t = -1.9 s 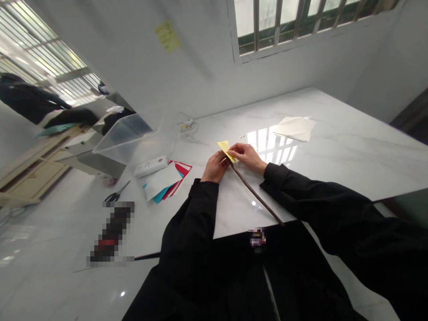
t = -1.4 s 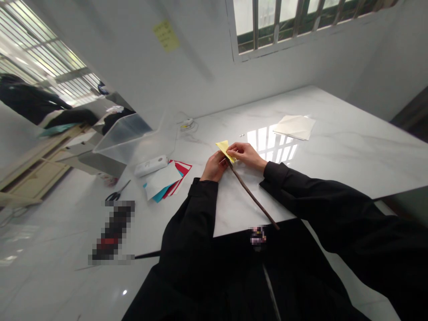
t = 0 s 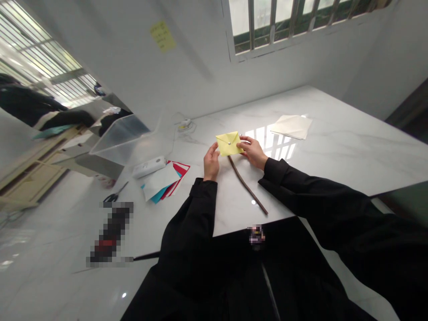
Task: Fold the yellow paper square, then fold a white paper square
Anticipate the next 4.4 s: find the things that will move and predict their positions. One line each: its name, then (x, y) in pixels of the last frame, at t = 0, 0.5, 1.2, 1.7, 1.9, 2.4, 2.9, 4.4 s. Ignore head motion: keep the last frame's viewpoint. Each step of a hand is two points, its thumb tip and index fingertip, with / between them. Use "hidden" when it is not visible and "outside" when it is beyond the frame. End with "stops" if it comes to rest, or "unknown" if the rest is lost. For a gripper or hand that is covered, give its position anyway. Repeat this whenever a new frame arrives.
yellow paper square: (229, 144) (225, 149) (224, 150) (226, 152) (226, 152) (227, 153) (223, 152) (222, 149)
small metal pin: (229, 144) (226, 149) (227, 150) (227, 152) (227, 153) (229, 154) (245, 144) hidden
left hand: (221, 149)/(219, 143) (226, 150)/(224, 147) (227, 152)/(223, 147) (228, 153)/(225, 147) (229, 153)/(225, 147) (230, 154)/(225, 148) (223, 153)/(218, 150) (223, 150)/(217, 148)
right hand: (237, 145)/(238, 139) (232, 148)/(234, 141) (229, 149)/(230, 143) (227, 152)/(229, 150) (227, 153)/(230, 151) (228, 154)/(230, 154) (247, 146)/(244, 146) (228, 146)/(232, 151)

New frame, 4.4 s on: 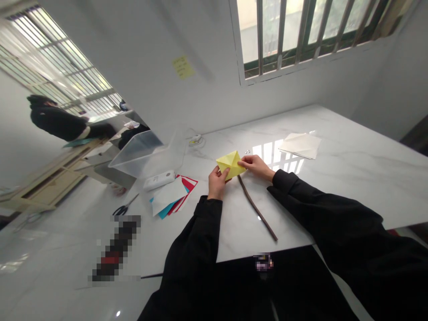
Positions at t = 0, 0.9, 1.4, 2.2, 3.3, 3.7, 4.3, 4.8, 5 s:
left hand: (232, 167)/(227, 164) (227, 164)/(229, 168) (228, 166)/(227, 164) (228, 165)/(221, 161) (231, 170)/(233, 165) (225, 166)/(222, 161) (225, 167)/(220, 160) stops
right hand: (238, 163)/(241, 167) (236, 168)/(246, 140) (247, 160)/(245, 143) (247, 160)/(240, 153) (250, 160)/(243, 150) (244, 158)/(240, 155) (245, 156)/(242, 152) stops

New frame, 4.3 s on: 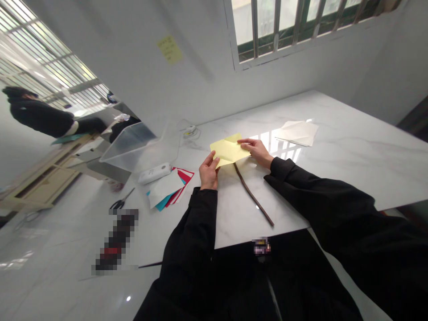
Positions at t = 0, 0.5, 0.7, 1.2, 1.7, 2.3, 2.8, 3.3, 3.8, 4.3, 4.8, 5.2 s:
yellow paper square: (229, 151) (231, 151) (230, 151) (226, 150) (225, 154) (224, 157) (218, 158) (154, 161) (166, 187) (164, 191) (163, 190) (163, 187)
left hand: (220, 157)/(215, 151) (220, 156)/(215, 149) (218, 156)/(213, 148) (212, 154)/(209, 148) (212, 155)/(214, 148) (212, 155)/(220, 149) (201, 156)/(211, 149) (151, 172)/(150, 159) (173, 192)/(174, 184) (181, 187)/(178, 182) (180, 184)/(175, 176) (180, 182)/(177, 176)
right hand: (241, 146)/(237, 143) (241, 143)/(238, 140) (241, 143)/(238, 140) (239, 149)/(235, 143) (239, 150)/(234, 145) (240, 155)/(233, 145) (241, 147)/(235, 143) (238, 149)/(233, 147) (237, 151)/(232, 150) stops

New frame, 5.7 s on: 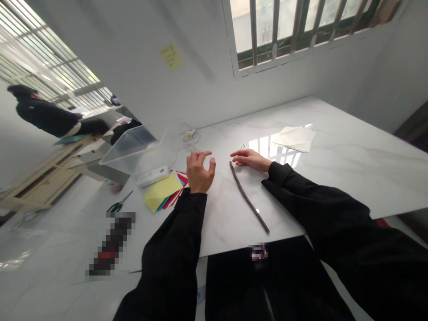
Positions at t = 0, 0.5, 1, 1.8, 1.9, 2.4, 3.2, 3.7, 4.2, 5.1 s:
white paper square: (295, 138) (295, 138) (296, 138) (289, 127) (277, 117) (240, 143) (230, 167) stops
left hand: (212, 158)/(211, 154) (212, 159)/(212, 169) (212, 158)/(213, 168) (213, 158)/(215, 167) (213, 158)/(216, 167) (220, 154)/(229, 155) (231, 160)/(231, 157) (229, 159)/(231, 158) (227, 159)/(230, 160) (228, 159)/(229, 163)
right hand: (233, 159)/(231, 157) (240, 155)/(236, 155) (282, 140)/(288, 134) (290, 123)/(290, 120) (285, 118)/(284, 115) (254, 141)/(252, 141) (235, 162)/(236, 163) (235, 163)/(236, 164) (234, 162)/(234, 163) (233, 165)/(241, 170)

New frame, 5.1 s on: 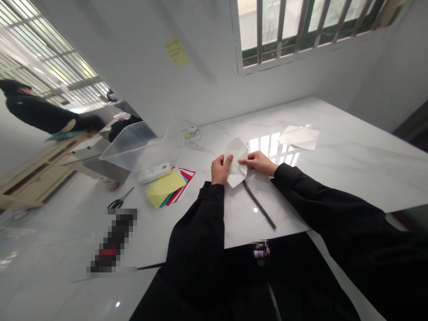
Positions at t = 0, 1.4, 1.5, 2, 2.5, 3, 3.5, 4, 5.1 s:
white paper square: (236, 163) (243, 157) (245, 157) (247, 150) (245, 149) (241, 152) (238, 151) (232, 150) (231, 149)
left hand: (233, 156)/(233, 160) (233, 156)/(231, 156) (235, 159)/(232, 152) (242, 162)/(238, 159) (242, 162)/(236, 152) (244, 163)/(230, 147) (243, 163)/(237, 154) (236, 158)/(232, 156) (234, 155)/(233, 157)
right hand: (238, 162)/(245, 167) (243, 155)/(246, 158) (245, 152)/(247, 156) (247, 151)/(250, 155) (245, 153)/(248, 157) (244, 157)/(244, 160) (242, 156)/(245, 163) (243, 157)/(246, 163) (242, 161)/(247, 165)

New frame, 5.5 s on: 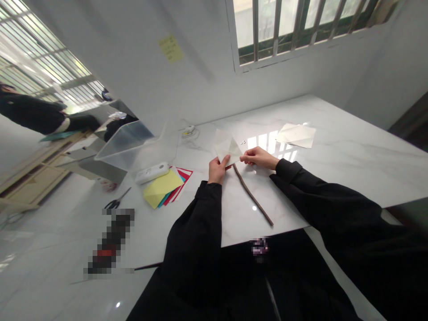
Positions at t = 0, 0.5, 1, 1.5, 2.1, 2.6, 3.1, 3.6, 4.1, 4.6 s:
white paper square: (228, 146) (232, 148) (233, 151) (235, 151) (236, 153) (237, 153) (241, 148) (245, 146) (244, 149) (239, 161)
left hand: (231, 154)/(230, 156) (236, 156)/(235, 158) (237, 157)/(236, 159) (234, 154)/(235, 160) (235, 157)/(236, 160) (239, 159)/(237, 162) (239, 159)/(236, 166) (238, 157)/(236, 164) (234, 155)/(234, 166) (233, 158)/(228, 154)
right hand: (239, 159)/(243, 163) (239, 160)/(247, 165) (239, 161)/(245, 164) (239, 160)/(244, 164) (239, 160)/(243, 164) (238, 160)/(242, 163) (242, 153)/(242, 156) (242, 150)/(246, 154) (243, 151)/(246, 155) (240, 166)/(240, 167)

